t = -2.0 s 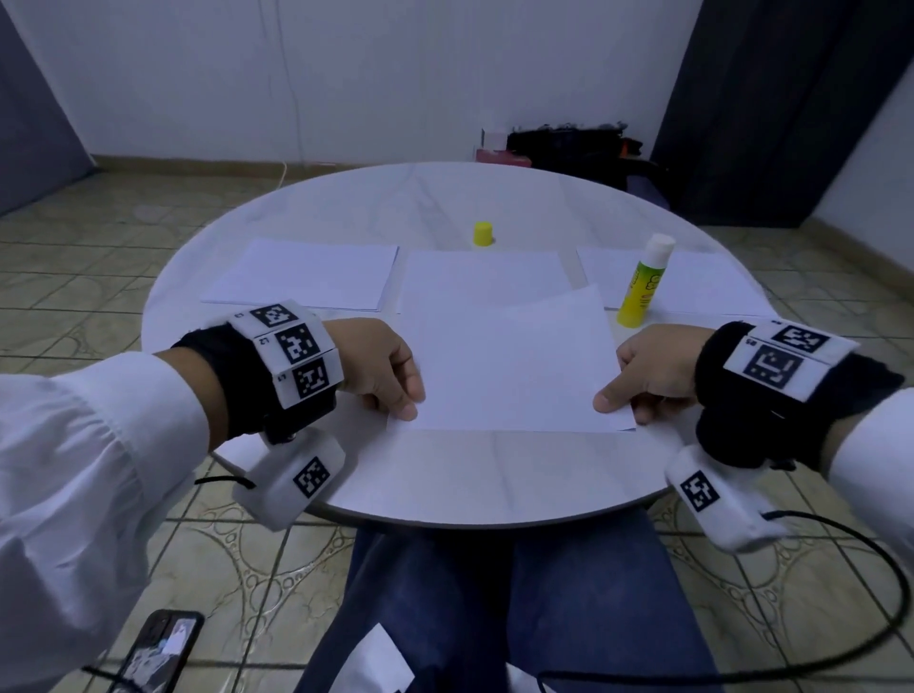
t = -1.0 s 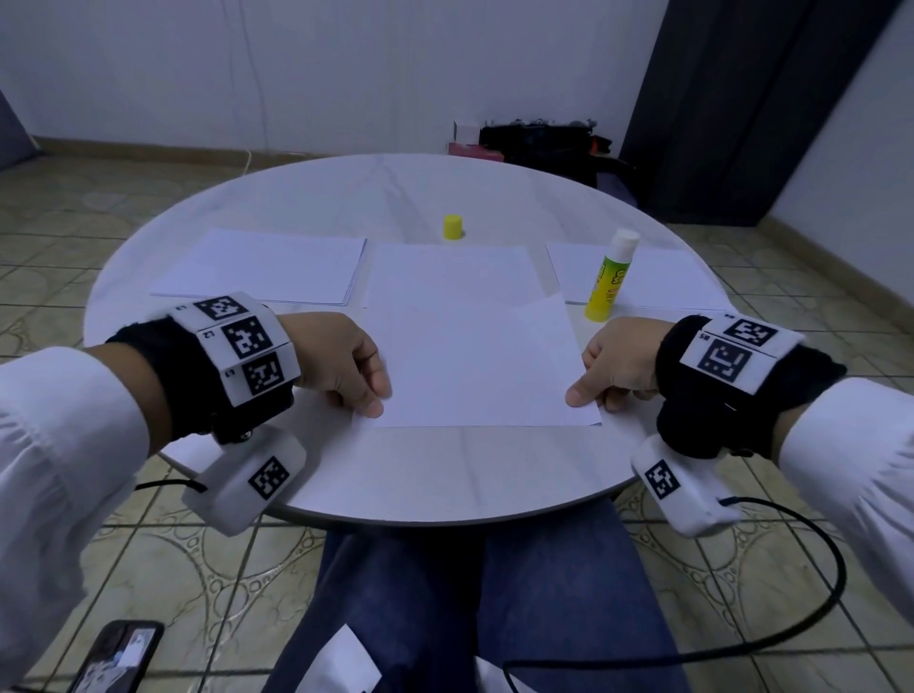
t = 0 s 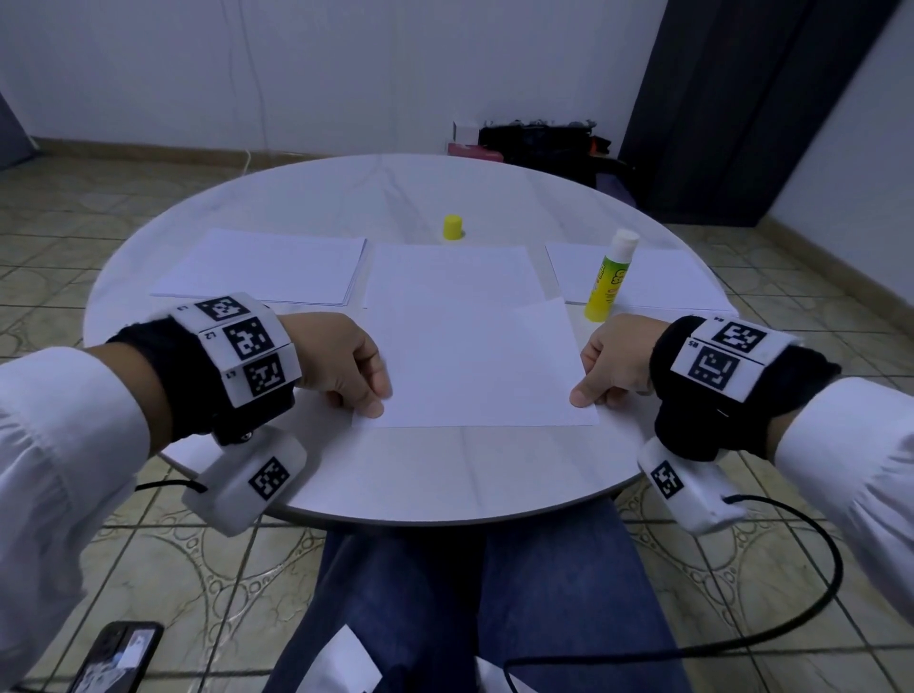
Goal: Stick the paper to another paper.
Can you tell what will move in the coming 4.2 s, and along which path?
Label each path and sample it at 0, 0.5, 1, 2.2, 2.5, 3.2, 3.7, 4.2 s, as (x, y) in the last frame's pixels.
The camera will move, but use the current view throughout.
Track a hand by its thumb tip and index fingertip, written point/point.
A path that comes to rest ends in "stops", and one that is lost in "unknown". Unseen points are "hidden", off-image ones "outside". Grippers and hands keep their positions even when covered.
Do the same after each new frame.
white paper sheet: (471, 364) (463, 368) (466, 373) (466, 378) (461, 374) (447, 379) (471, 378) (465, 380)
left hand: (380, 413)/(382, 394) (381, 414)/(379, 351) (381, 414)/(380, 349) (364, 427)/(381, 313) (356, 430)/(375, 316) (360, 426)/(373, 324) (359, 434)/(369, 327) (410, 393)/(385, 297)
right hand: (568, 396)/(587, 383) (461, 405)/(485, 366) (562, 423)/(528, 329) (583, 423)/(545, 327) (555, 422)/(541, 354) (452, 414)/(429, 319) (594, 424)/(556, 319) (594, 426)/(531, 312)

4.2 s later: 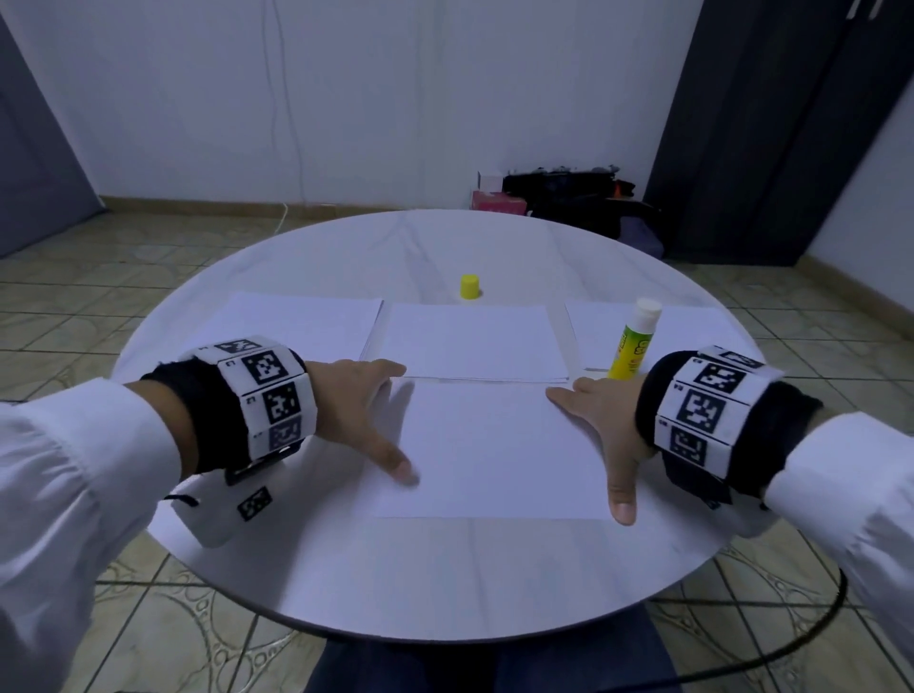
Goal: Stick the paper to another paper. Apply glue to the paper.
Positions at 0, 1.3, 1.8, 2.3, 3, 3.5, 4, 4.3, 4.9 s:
white paper sheet: (481, 446) (465, 331) (464, 324) (444, 337) stops
white paper sheet: (665, 333) (665, 333) (665, 333) (665, 333) (665, 333) (667, 332) (668, 331) (683, 326) (603, 304)
left hand: (418, 476)/(398, 365) (355, 371)/(380, 351) (401, 339)/(397, 338) (432, 339)/(419, 331) (591, 322)/(558, 294) unknown
right hand: (620, 516)/(550, 380) (546, 365)/(545, 355) unknown

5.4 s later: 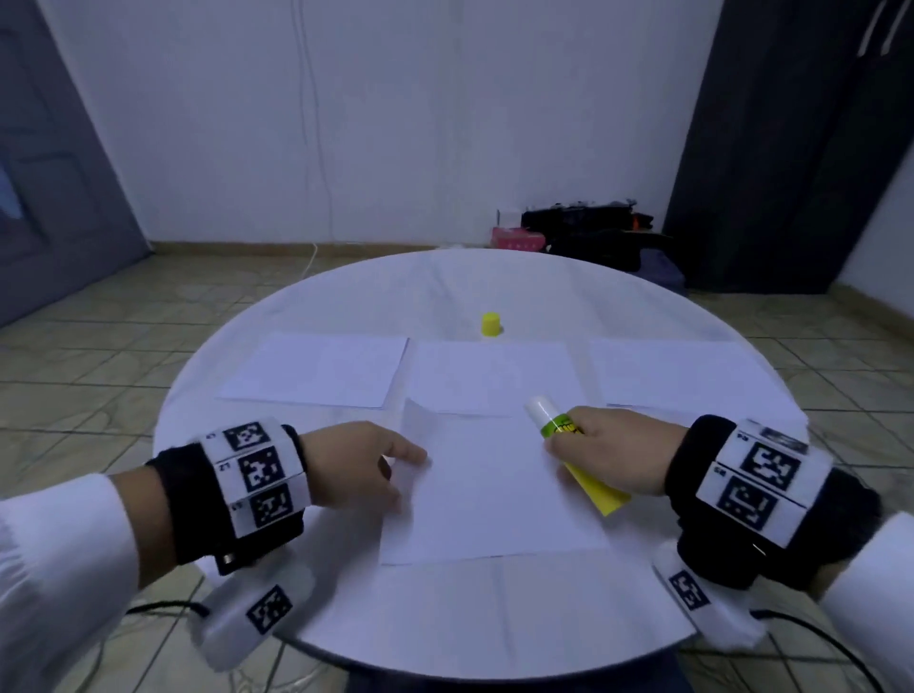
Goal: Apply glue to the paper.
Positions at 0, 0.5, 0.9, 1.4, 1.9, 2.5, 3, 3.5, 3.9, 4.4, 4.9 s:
yellow glue stick: (574, 454) (496, 383) (405, 402) (522, 406) (554, 384) (397, 469) (487, 520) (618, 451) (601, 432) (639, 514) (667, 405)
white paper sheet: (493, 483) (497, 503) stops
left hand: (399, 502)/(429, 463) (398, 526)/(433, 476) (402, 526)/(428, 482) (400, 535)/(421, 468) (393, 552)/(408, 458) (392, 593)/(406, 466) (379, 571)/(406, 430) (397, 596)/(460, 443) (389, 595)/(455, 452) (392, 593)/(454, 448) (381, 558)/(449, 440)
right hand: (545, 437)/(565, 454) (486, 390)/(502, 379) (391, 390)/(424, 397) (505, 394)/(539, 402) (536, 379)/(565, 386) (366, 462)/(403, 459) (459, 523)/(483, 518) (589, 438)/(620, 448) (577, 415)/(619, 425) (607, 506)/(637, 504) (653, 432)/(656, 405)

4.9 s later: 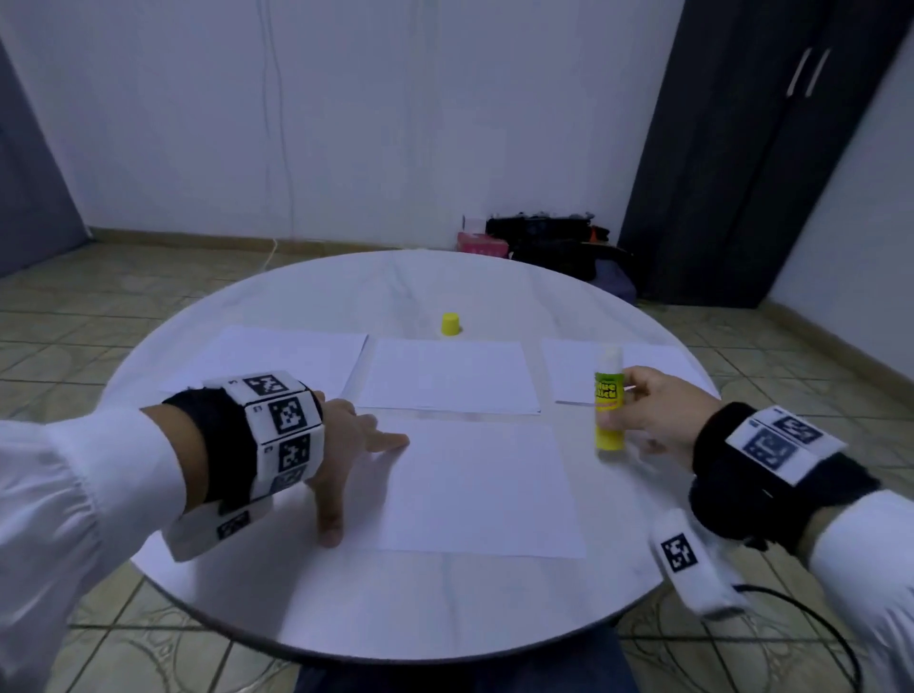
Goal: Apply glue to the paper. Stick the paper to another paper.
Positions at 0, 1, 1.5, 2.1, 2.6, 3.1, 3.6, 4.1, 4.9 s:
yellow glue stick: (610, 400) (592, 405) stops
white paper sheet: (274, 359) (274, 359) (274, 362) (260, 347) (368, 335) (463, 465) (452, 472) (452, 476) (452, 480)
left hand: (333, 547)/(405, 433) (241, 385)/(240, 352) unknown
right hand: (596, 425)/(600, 400) (380, 353)/(416, 363) (305, 377)/(356, 353) (299, 351)/(315, 336) (448, 351)/(450, 341) (538, 478)/(562, 460) (523, 492)/(548, 473) (529, 495)/(549, 477) (557, 506)/(573, 492)

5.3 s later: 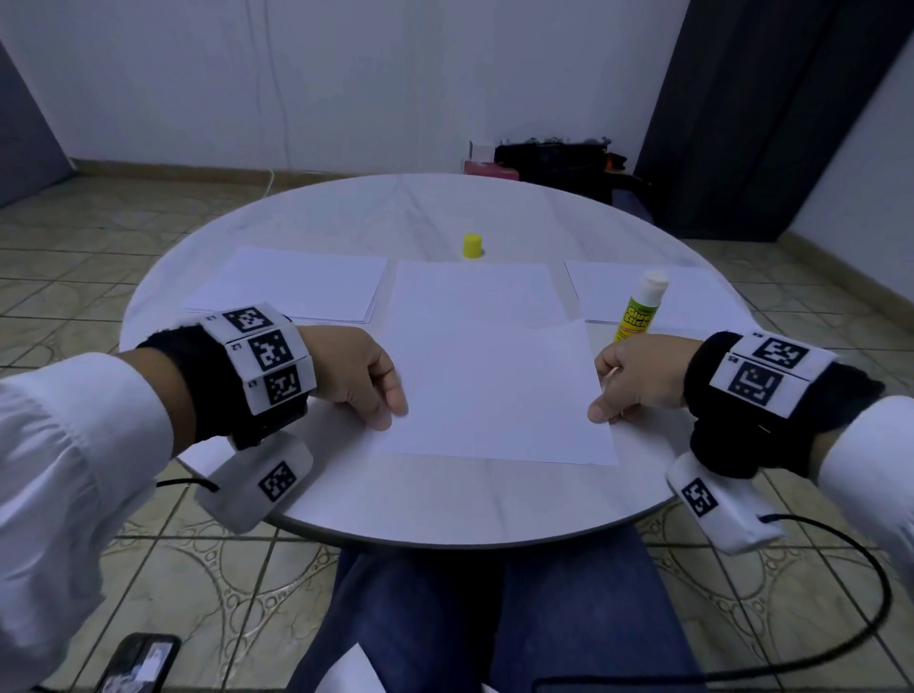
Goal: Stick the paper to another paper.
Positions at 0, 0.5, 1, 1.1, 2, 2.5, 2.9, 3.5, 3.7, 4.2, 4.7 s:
white paper sheet: (490, 390) (490, 390) (486, 395) (487, 396) (491, 396) (516, 432) (490, 399) (454, 356) (455, 350) (485, 399) (484, 399)
left hand: (390, 426)/(401, 411) (387, 424)/(397, 410) (386, 426)/(401, 373) (386, 426)/(402, 372) (394, 430)/(405, 365) (566, 450)/(545, 343) (378, 448)/(405, 335) (383, 452)/(410, 342) (381, 452)/(415, 348) (378, 451)/(409, 340) (373, 454)/(410, 342)
right hand: (589, 421)/(597, 402) (588, 421)/(593, 400) (563, 421)/(562, 352) (523, 426)/(524, 353) (610, 461)/(553, 344) (605, 467)/(557, 354) (613, 462)/(556, 341) (392, 459)/(363, 411) (404, 465)/(371, 392) (589, 460)/(509, 355) (614, 463)/(534, 346)

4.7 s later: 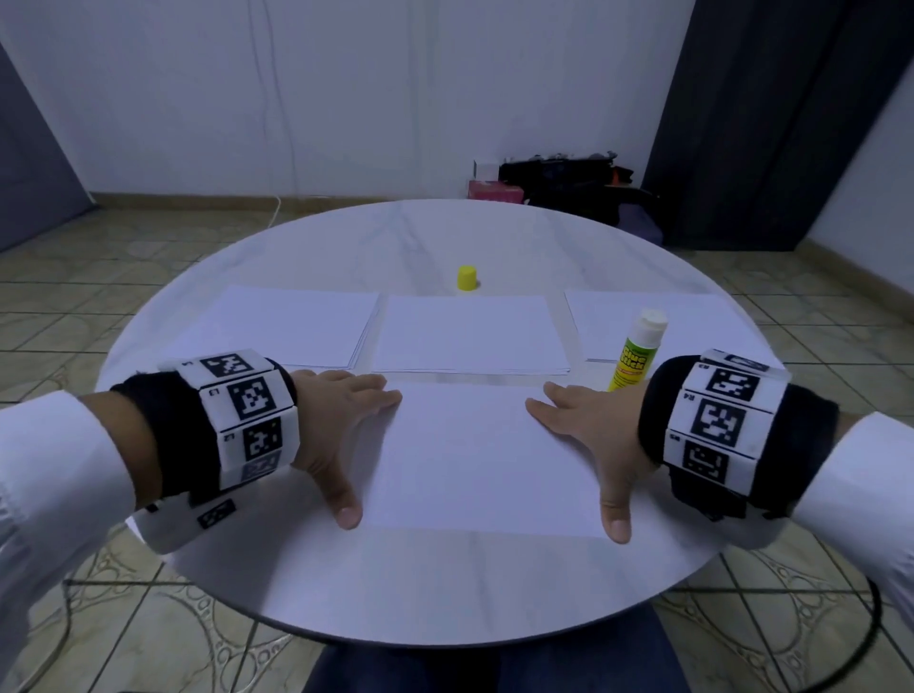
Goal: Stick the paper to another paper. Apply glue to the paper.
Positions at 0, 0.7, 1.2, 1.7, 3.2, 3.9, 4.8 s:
white paper sheet: (474, 454) (475, 446) (477, 451) (472, 452) (450, 330) (467, 330) (525, 332)
left hand: (351, 523)/(396, 389) (379, 452)/(386, 352) (372, 490)/(390, 409) (364, 496)/(380, 387) (362, 344)/(374, 311) (414, 374)/(391, 334) (530, 352)/(498, 333)
right hand: (618, 533)/(529, 393) (620, 532)/(519, 396) (624, 534)/(530, 408) (629, 534)/(531, 415) (532, 352)/(535, 346) (523, 374)/(528, 361) (683, 437)/(676, 430)

